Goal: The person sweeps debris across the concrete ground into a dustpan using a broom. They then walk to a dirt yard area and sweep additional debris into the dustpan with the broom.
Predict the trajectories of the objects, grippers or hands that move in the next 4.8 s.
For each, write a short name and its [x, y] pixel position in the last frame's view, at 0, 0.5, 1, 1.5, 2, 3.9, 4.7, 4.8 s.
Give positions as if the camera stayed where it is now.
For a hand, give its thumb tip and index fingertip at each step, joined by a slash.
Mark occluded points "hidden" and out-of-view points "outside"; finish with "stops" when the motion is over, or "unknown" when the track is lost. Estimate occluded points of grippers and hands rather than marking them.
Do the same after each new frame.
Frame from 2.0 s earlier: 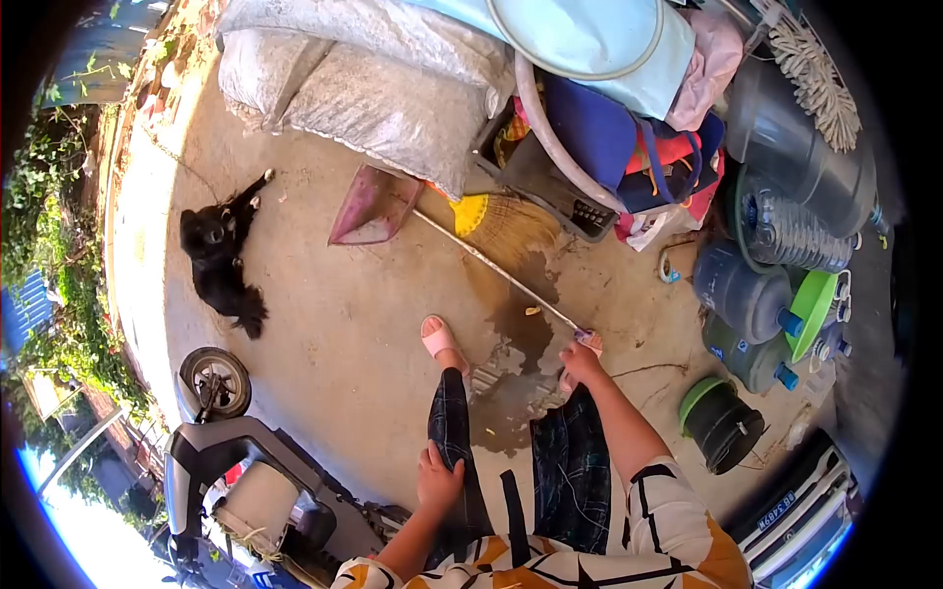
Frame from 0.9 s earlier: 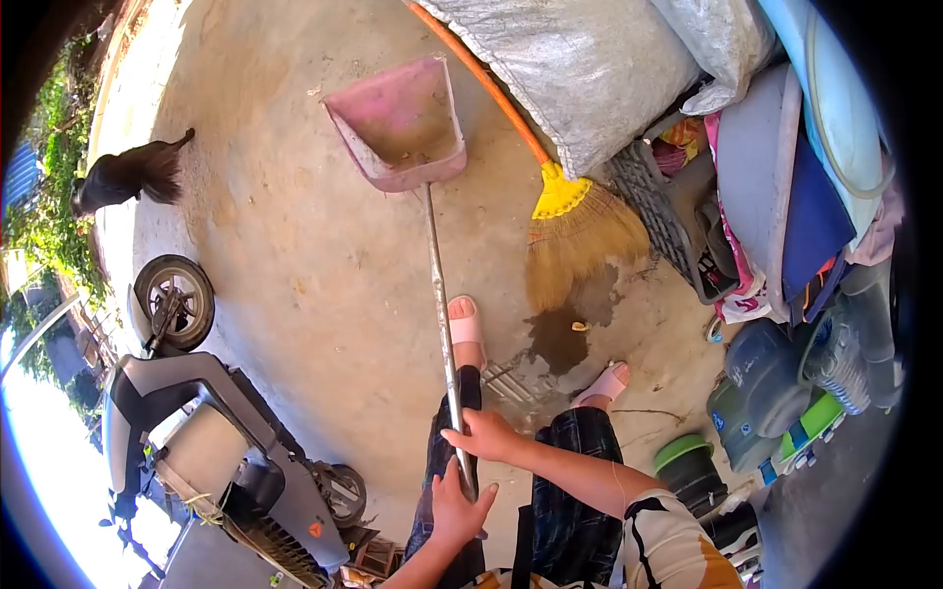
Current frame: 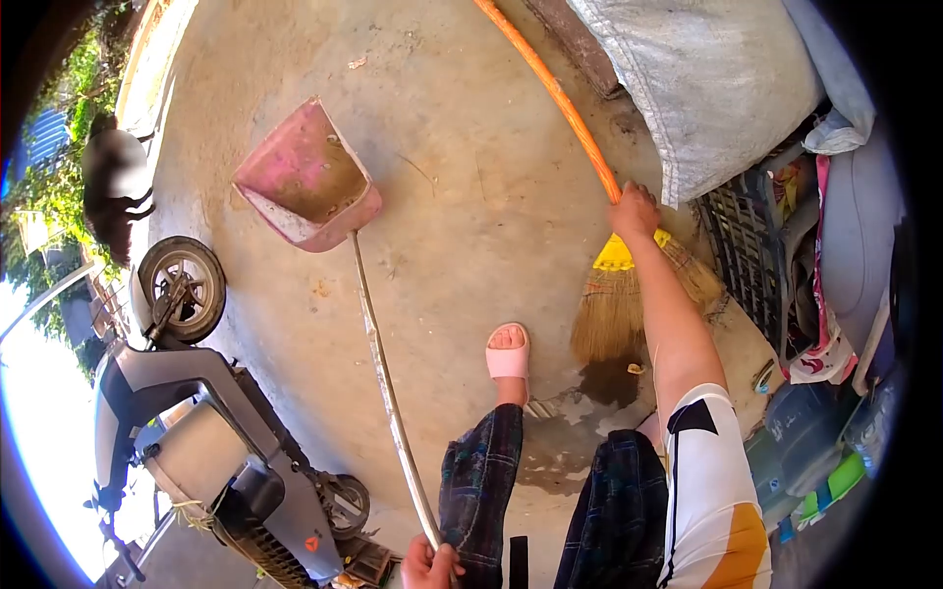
pink long-handled dustpan: [312, 180] [280, 271] [223, 388] outside outside outside outside outside
straw broom with orange handle: [631, 243] [683, 332] [746, 498] outside outside outside outside outside
left hand: [447, 546]/[449, 544] [469, 554]/[470, 554] [417, 583]/[425, 581] outside outside outside outside outside
right hand: [618, 205]/[629, 193] [709, 319]/[731, 299] [758, 575]/[772, 542] outside outside outside outside outside

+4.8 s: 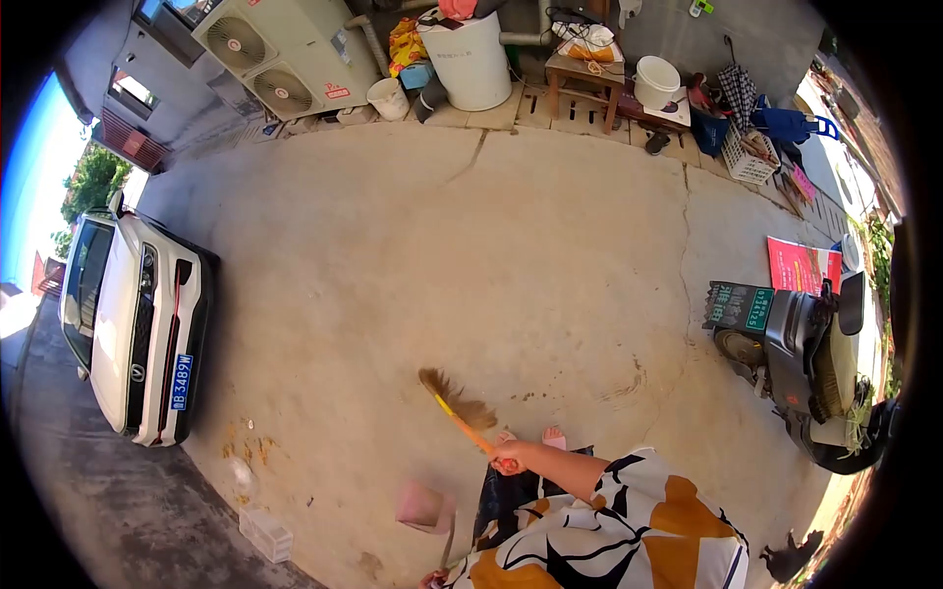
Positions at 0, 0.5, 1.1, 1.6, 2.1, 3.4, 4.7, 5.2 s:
pink long-handled dustpan: [426, 508] [390, 449] [375, 267] [396, 186] [408, 184] [470, 91] [486, 110] [471, 123]
straw broom with orange handle: [446, 408] [457, 244] [627, 190] [504, 100] [421, 86] [513, 23] [497, 34] [557, 70]
left hand: [433, 570]/[435, 571] [390, 486]/[392, 489] [358, 334]/[363, 340] [369, 224]/[379, 229] [386, 219]/[395, 223] [451, 90]/[457, 95] [452, 120]/[454, 119] [444, 149]/[445, 149]
right hand: [488, 460]/[492, 463] [519, 351]/[526, 334] [617, 200]/[619, 199] [502, 144]/[506, 143] [480, 98]/[477, 104] [533, 43]/[531, 48] [563, 34]/[561, 40] [568, 92]/[569, 93]

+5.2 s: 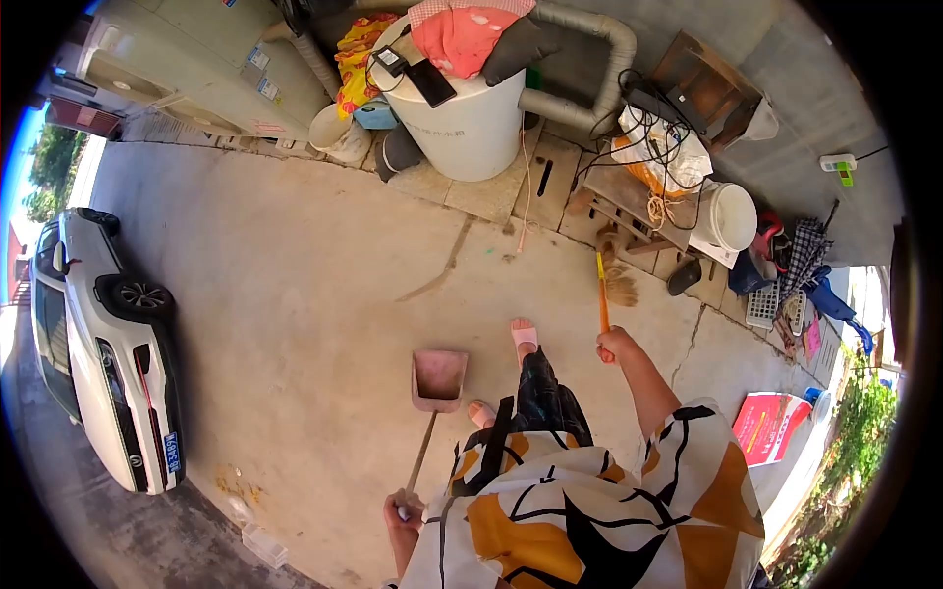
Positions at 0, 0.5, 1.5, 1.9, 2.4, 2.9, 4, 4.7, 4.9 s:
pink long-handled dustpan: [439, 380] [408, 455] [436, 481] [422, 479] [405, 503] [395, 527] [325, 495] [287, 440] [272, 421]
straw broom with orange handle: [601, 269] [374, 386] [523, 334] [351, 429] [452, 381] [334, 487] [310, 312] [215, 325] [242, 243]
left hand: [399, 494]/[399, 502] [398, 548]/[401, 551] [436, 572]/[437, 574] [433, 574]/[435, 576] [443, 580]/[445, 579] outside [329, 541]/[337, 540] [298, 513]/[305, 513] [272, 495]/[279, 494]
right hand: [597, 342]/[599, 338] [452, 449]/[451, 436] [537, 425]/[536, 419] [444, 463]/[445, 461] [531, 459]/[531, 447] [378, 521]/[381, 521] [342, 383]/[342, 379] [268, 365]/[272, 348] [270, 297]/[275, 287]

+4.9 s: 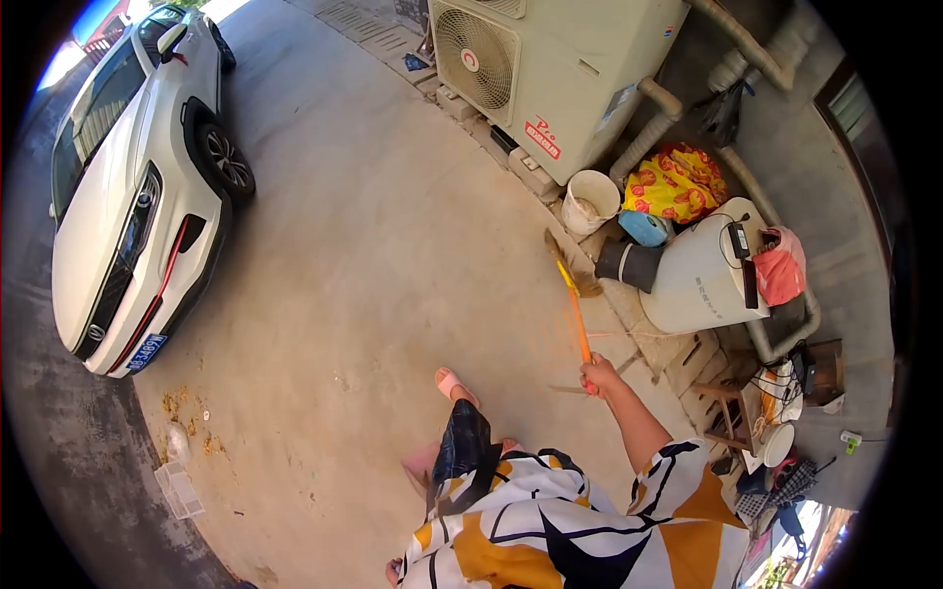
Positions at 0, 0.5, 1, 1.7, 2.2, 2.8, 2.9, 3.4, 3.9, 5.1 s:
pink long-handled dustpan: [420, 470] [382, 428] [377, 411] [362, 352] [365, 419] [346, 493] [345, 499] [342, 502] [360, 501] [351, 486]
straw broom with orange handle: [569, 280] [393, 301] [513, 176] [390, 166] [345, 240] [230, 385] [240, 378] [231, 452] [233, 497] [238, 534]
left hand: [384, 557]/[396, 559] [327, 492]/[339, 497] [337, 474]/[349, 477] [378, 466]/[388, 465] [423, 503]/[432, 501] [420, 540]/[422, 538] [421, 542]/[422, 538] [420, 530]/[423, 525] [404, 468]/[400, 463] [371, 436]/[364, 433]
right hand: [583, 369]/[583, 358] [469, 366]/[468, 364] [543, 252]/[544, 251] [495, 174]/[495, 179] [377, 283]/[377, 282] [284, 345]/[288, 347] [286, 349]/[290, 347] [246, 417]/[248, 416] [211, 400]/[216, 401] [199, 468]/[200, 466]

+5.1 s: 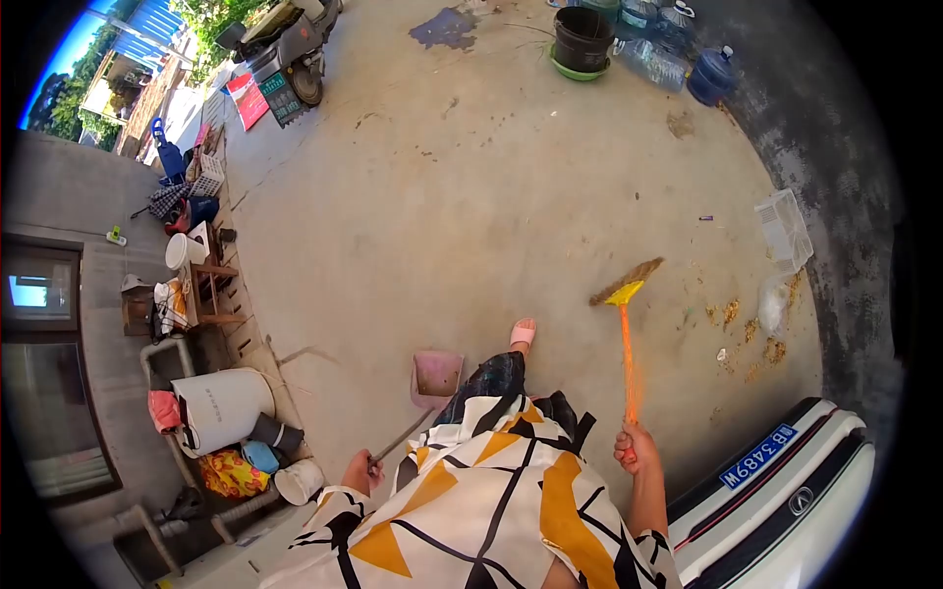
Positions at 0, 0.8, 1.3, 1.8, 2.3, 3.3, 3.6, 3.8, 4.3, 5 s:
pink long-handled dustpan: [436, 378] [434, 392] [447, 340] [459, 287] [392, 246] [498, 341] [538, 276] [545, 234] [545, 157] [537, 127]
straw broom with orange handle: [623, 294] [417, 316] [595, 221] [681, 211] [459, 314] [711, 233] [741, 208] [717, 176] [562, 87] [576, 35]
left hand: [369, 453]/[371, 460] [408, 496]/[407, 497] [412, 464]/[404, 461] [402, 397]/[408, 402] [374, 412]/[381, 409] [437, 412]/[441, 418] [464, 357]/[471, 361] [467, 313]/[471, 318] [490, 215]/[495, 223] [485, 169]/[488, 179]
right hand: [630, 423]/[632, 421] [491, 339]/[490, 341] [669, 304]/[664, 304] [701, 350]/[697, 344] [565, 355]/[564, 358] [723, 304]/[719, 307] [727, 314]/[724, 317] [716, 280]/[716, 282] [622, 166]/[622, 169] [633, 102]/[630, 103]

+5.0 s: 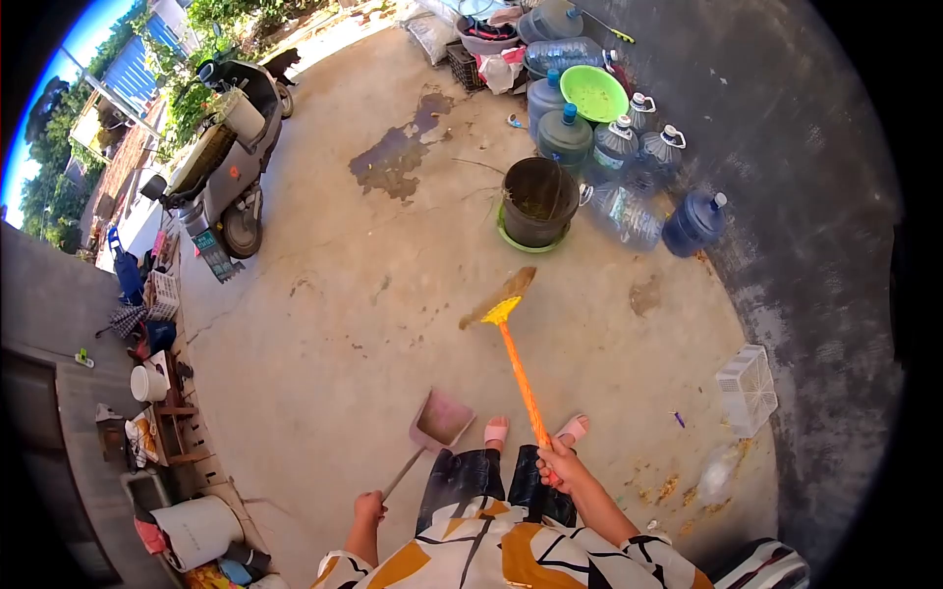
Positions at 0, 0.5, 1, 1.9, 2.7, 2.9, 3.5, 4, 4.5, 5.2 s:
pink long-handled dustpan: [442, 421] [464, 413] [488, 413] [589, 361] [646, 312] [665, 308] [701, 301] [698, 299] [704, 302] [696, 308]
straw broom with orange handle: [501, 312] [529, 277] [637, 266] [741, 395] [746, 392] [769, 342] [762, 258] [775, 250] [767, 263] [786, 290]
left hand: [378, 496]/[382, 500] [402, 478]/[403, 484] [424, 467]/[424, 475] [498, 417]/[499, 424] [579, 315]/[574, 321] [605, 304]/[599, 309] [671, 301]/[664, 304] [677, 312]/[671, 316] [681, 296]/[673, 299] [661, 285]/[653, 285]
right hand: [541, 454]/[541, 442] [564, 360]/[560, 359] [644, 380]/[640, 371] [707, 496]/[705, 489] [718, 450]/[712, 451] [743, 441]/[737, 439] [775, 335]/[770, 332] [784, 326]/[778, 325] [765, 336]/[760, 333] [769, 349]/[767, 347]

